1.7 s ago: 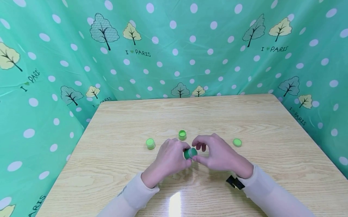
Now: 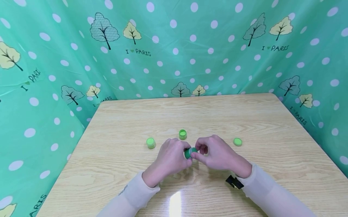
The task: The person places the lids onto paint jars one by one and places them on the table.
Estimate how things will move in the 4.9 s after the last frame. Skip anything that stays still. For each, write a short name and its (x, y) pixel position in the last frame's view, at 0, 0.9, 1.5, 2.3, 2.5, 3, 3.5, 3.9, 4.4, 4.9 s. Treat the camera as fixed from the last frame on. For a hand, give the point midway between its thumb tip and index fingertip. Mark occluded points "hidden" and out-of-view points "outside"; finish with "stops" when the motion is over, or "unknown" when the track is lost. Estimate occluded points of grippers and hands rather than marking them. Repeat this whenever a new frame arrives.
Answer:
dark green paint jar: (187, 154) (187, 154) (187, 154) (188, 154) (188, 154) (188, 154) (187, 152) (183, 146) (167, 133) (161, 129)
dark green jar lid: (194, 151) (193, 151) (194, 152) (194, 150) (194, 150) (193, 150) (192, 149) (187, 144) (169, 131) (162, 126)
left hand: (186, 160) (187, 160) (188, 160) (186, 160) (186, 160) (186, 160) (188, 155) (183, 149) (167, 137) (159, 131)
right hand: (193, 156) (192, 154) (192, 156) (193, 156) (193, 156) (193, 156) (194, 149) stops

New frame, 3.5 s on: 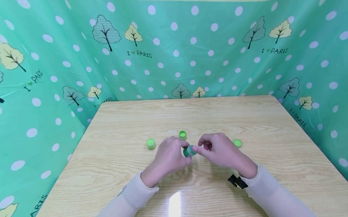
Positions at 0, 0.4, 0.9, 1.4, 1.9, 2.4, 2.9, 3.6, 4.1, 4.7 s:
dark green paint jar: (187, 153) (184, 147) (167, 134) (162, 129) (161, 131) (160, 132) (159, 134) stops
dark green jar lid: (192, 150) (187, 145) (169, 132) (163, 127) (161, 129) (160, 131) (159, 131) stops
left hand: (188, 156) (184, 150) (167, 138) (160, 131) (157, 133) (156, 134) (169, 131) (180, 135) (181, 138) (179, 141)
right hand: (194, 150) (195, 148) (196, 147) (196, 150) (196, 151) (195, 151) (195, 149) (200, 148) (206, 147) (209, 147)

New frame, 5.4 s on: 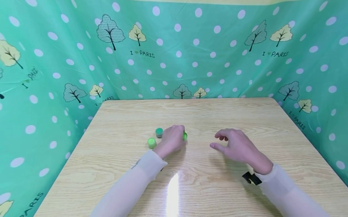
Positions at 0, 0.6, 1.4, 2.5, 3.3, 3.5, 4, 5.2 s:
light green paint jar: (185, 137) (184, 140) (183, 145) (184, 149) stops
light green jar lid: (237, 143) (237, 143) (237, 143) (236, 142) (229, 140) (228, 140) (222, 139) (209, 140)
left hand: (181, 141) (180, 145) (178, 151) (180, 155) stops
right hand: (212, 143) (220, 137) (230, 141) (233, 144) (226, 141) (224, 141) (219, 141) (207, 142)

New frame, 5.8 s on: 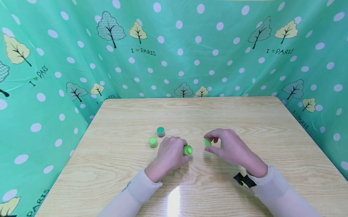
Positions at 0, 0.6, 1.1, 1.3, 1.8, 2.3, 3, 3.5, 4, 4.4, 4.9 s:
light green jar lid: (207, 142) (202, 146) (200, 148) (199, 149) (196, 151) (195, 151) (195, 151) (194, 150) (195, 154) stops
right hand: (203, 145) (198, 148) (196, 151) (196, 152) (193, 154) (192, 154) (191, 153) (192, 153) (193, 154) (195, 152) (193, 155)

